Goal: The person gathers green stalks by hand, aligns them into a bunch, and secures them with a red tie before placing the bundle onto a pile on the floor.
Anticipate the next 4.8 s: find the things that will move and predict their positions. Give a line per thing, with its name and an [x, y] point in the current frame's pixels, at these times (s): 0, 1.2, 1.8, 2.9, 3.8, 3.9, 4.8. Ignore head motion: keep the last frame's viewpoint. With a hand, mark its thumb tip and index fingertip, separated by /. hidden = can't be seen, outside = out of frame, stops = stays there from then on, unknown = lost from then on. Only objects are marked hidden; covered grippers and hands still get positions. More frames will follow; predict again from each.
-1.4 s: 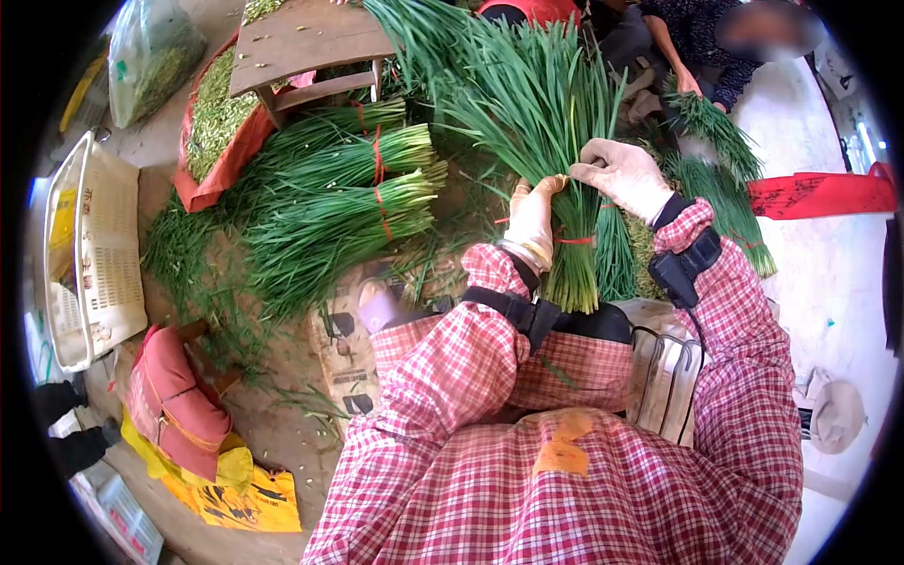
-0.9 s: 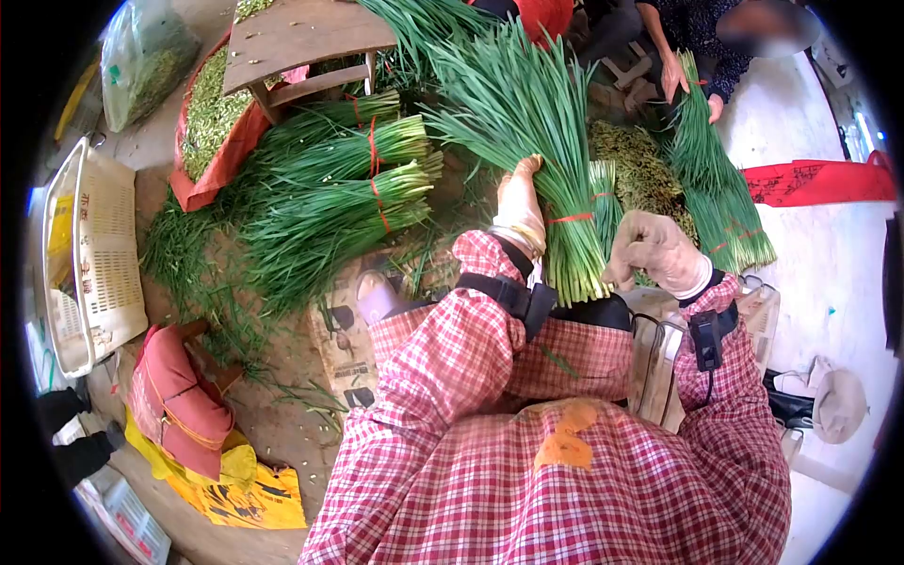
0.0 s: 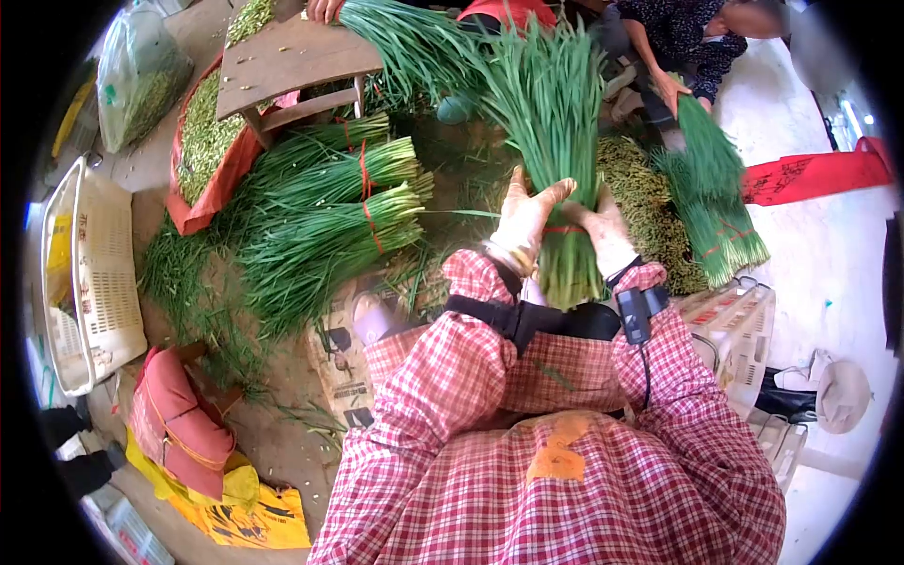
bunch of green chives with red tie: [559, 158] [556, 165] [545, 153] [546, 150] [542, 152] [540, 151] [553, 152]
left hand: [570, 182]/[548, 162] [536, 177]/[544, 177] [540, 177]/[545, 174] [529, 165]/[535, 164] [532, 176]/[537, 171] [531, 175]/[536, 170] [534, 164]/[536, 159]
right hand: [563, 209]/[576, 180] [588, 201]/[589, 184] [547, 136]/[573, 133] [568, 189]/[570, 175] [571, 114]/[586, 104] [557, 123]/[573, 117] [567, 192]/[569, 168]

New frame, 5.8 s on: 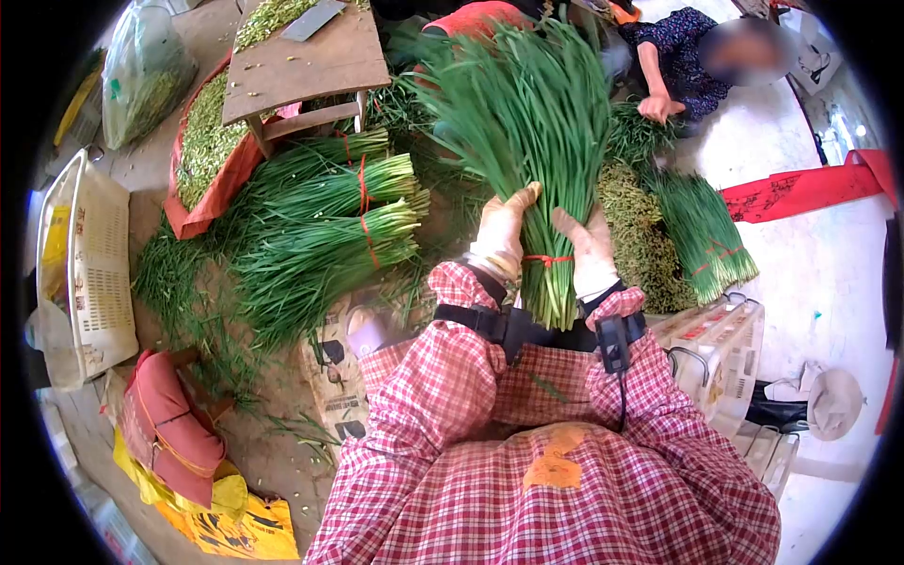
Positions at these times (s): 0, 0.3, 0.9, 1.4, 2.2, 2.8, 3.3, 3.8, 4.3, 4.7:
bunch of green chives with red tie: [545, 169] [555, 183] [583, 215] [577, 214] [559, 201] [550, 199] [565, 205] [555, 203] [543, 174] [546, 178]
left hand: [535, 187]/[536, 182] [531, 194]/[541, 194] [566, 219]/[564, 220] [564, 216]/[566, 218] [550, 206]/[546, 209] [545, 207]/[549, 207] [556, 218]/[560, 212] [548, 210]/[553, 211] [526, 187]/[534, 185] [527, 188]/[536, 190]
right hand: [557, 211]/[569, 185] [579, 221]/[568, 212] [599, 244]/[588, 240] [595, 233]/[589, 231] [683, 159]/[676, 156] [585, 195]/[575, 181] [561, 188]/[562, 191] [596, 257]/[608, 228] [569, 204]/[569, 188] [563, 194]/[572, 180]

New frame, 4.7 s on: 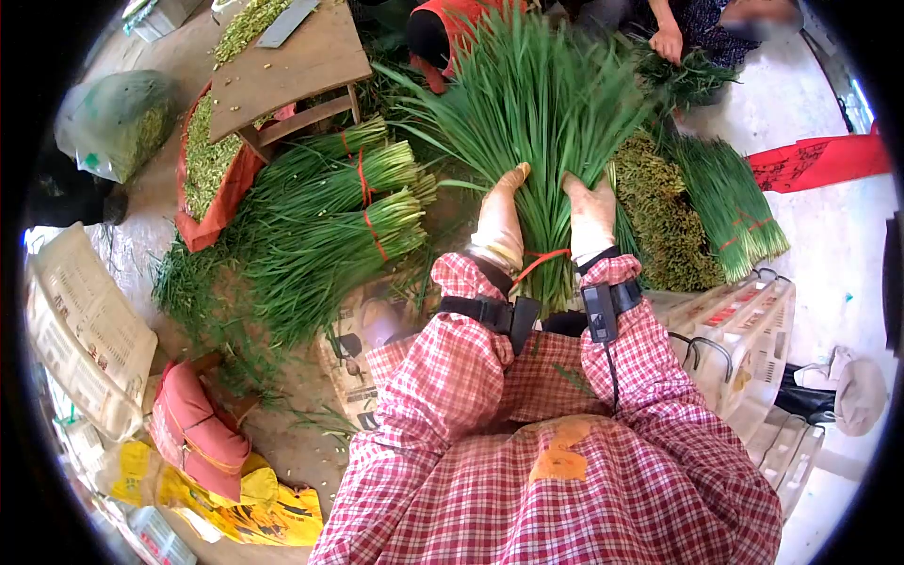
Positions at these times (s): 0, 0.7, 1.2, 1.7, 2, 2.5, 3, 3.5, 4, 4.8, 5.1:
bunch of green chives with red tie: [542, 155] [548, 168] [543, 162] [536, 168] [530, 169] [550, 161] [541, 158] [536, 160] [544, 157] [540, 157] [536, 153]
left hand: [521, 169]/[533, 170] [518, 174]/[525, 175] [539, 177]/[530, 170] [516, 181]/[522, 181] [517, 184]/[523, 187] [533, 176]/[536, 164] [523, 169]/[526, 165] [523, 174]/[524, 172] [539, 180]/[537, 175] [537, 177]/[521, 160] [512, 170]/[515, 167]
right hand: [562, 173]/[573, 156] [583, 180]/[589, 171] [549, 181]/[564, 165] [558, 177]/[594, 145] [555, 180]/[583, 136] [563, 196]/[557, 188] [545, 190]/[553, 174] [592, 163]/[607, 144] [567, 89]/[567, 81] [543, 206]/[546, 196] [562, 204]/[554, 197]

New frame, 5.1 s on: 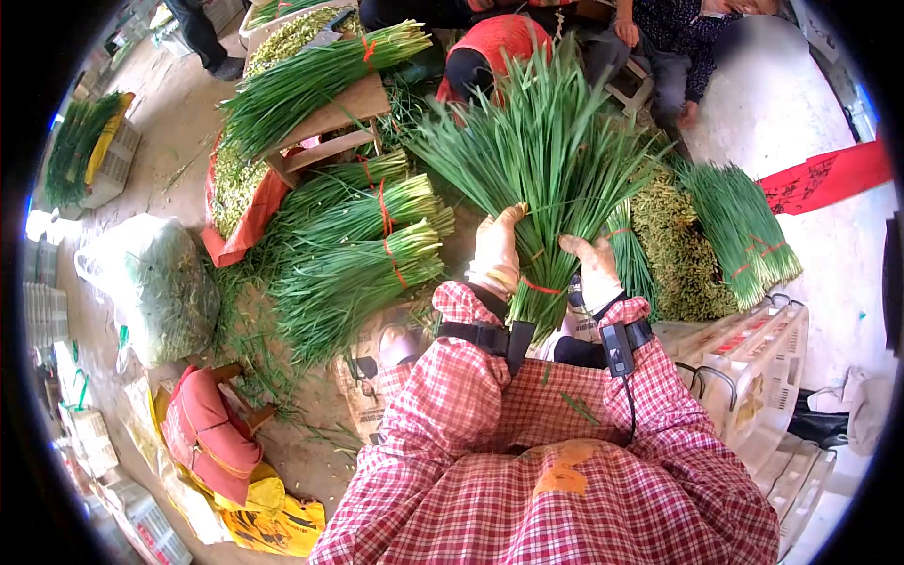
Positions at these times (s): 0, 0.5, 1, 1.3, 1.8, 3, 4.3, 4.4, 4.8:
bunch of green chives with red tie: [542, 189] [539, 194] [540, 201] [539, 200] [537, 205] [536, 206] [548, 195] [544, 196] [540, 196]
right hand: [567, 238]/[561, 231] [551, 243]/[552, 231] [580, 165]/[567, 131] [571, 177]/[561, 159] [570, 219]/[574, 209] [579, 240]/[596, 211] [576, 215]/[582, 200] [573, 213]/[581, 197] [560, 218]/[577, 194]

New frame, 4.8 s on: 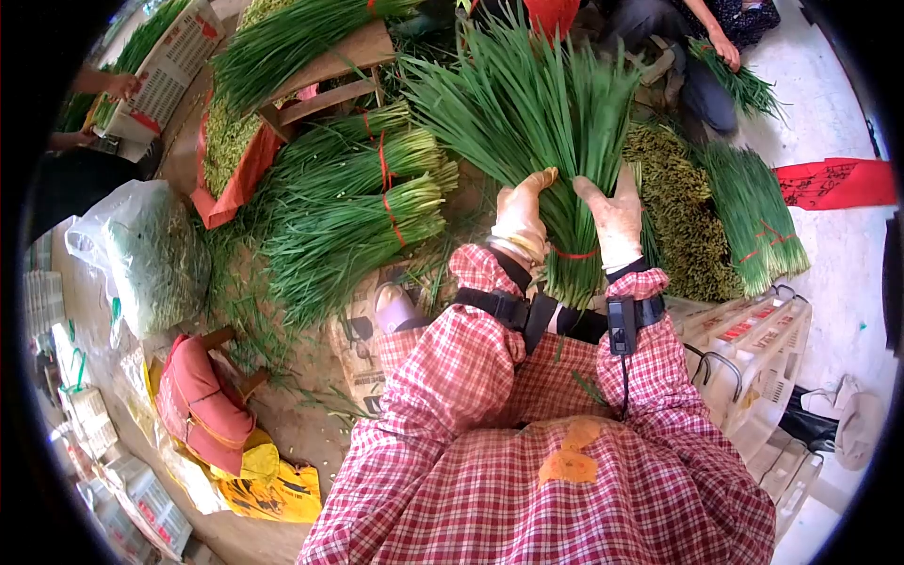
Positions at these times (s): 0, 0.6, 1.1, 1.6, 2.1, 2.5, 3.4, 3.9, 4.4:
bunch of green chives with red tie: [559, 155] [570, 152] [567, 151] [559, 152] [571, 151] [584, 155] [595, 158] [596, 159] [600, 164]
left hand: [548, 169]/[548, 175] [559, 182]/[564, 177] [552, 176]/[558, 174] [559, 181]/[557, 180] [560, 184]/[565, 176] [565, 189]/[572, 175] [573, 196]/[581, 182] [577, 201]/[583, 187] [574, 205]/[583, 194]
right hand: [580, 181]/[599, 157] [606, 178]/[607, 164] [599, 172]/[613, 154] [578, 155]/[594, 130] [636, 185]/[647, 181] [708, 110]/[703, 85] [697, 78]/[688, 50] [711, 66]/[703, 55] [701, 64]/[690, 65]

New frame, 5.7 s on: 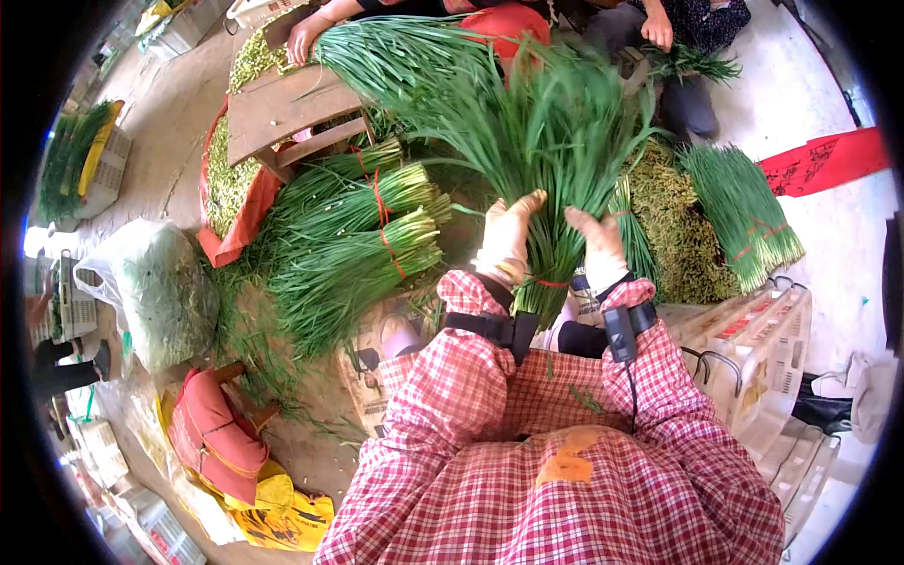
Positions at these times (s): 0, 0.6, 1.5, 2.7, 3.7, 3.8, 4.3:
bunch of green chives with red tie: [554, 178] [554, 184] [579, 205] [578, 203] [582, 211] [588, 210] [522, 188]
left hand: [538, 196]/[542, 190] [547, 196]/[547, 186] [557, 235]/[554, 210] [554, 233]/[553, 208] [550, 245]/[546, 215] [555, 245]/[550, 213] [500, 201]/[515, 191]
right hand: [573, 210]/[573, 201] [573, 219]/[566, 208] [621, 189]/[635, 128] [682, 73]/[655, 69] [651, 78]/[645, 38] [615, 119]/[605, 80] [680, 138]/[670, 114]

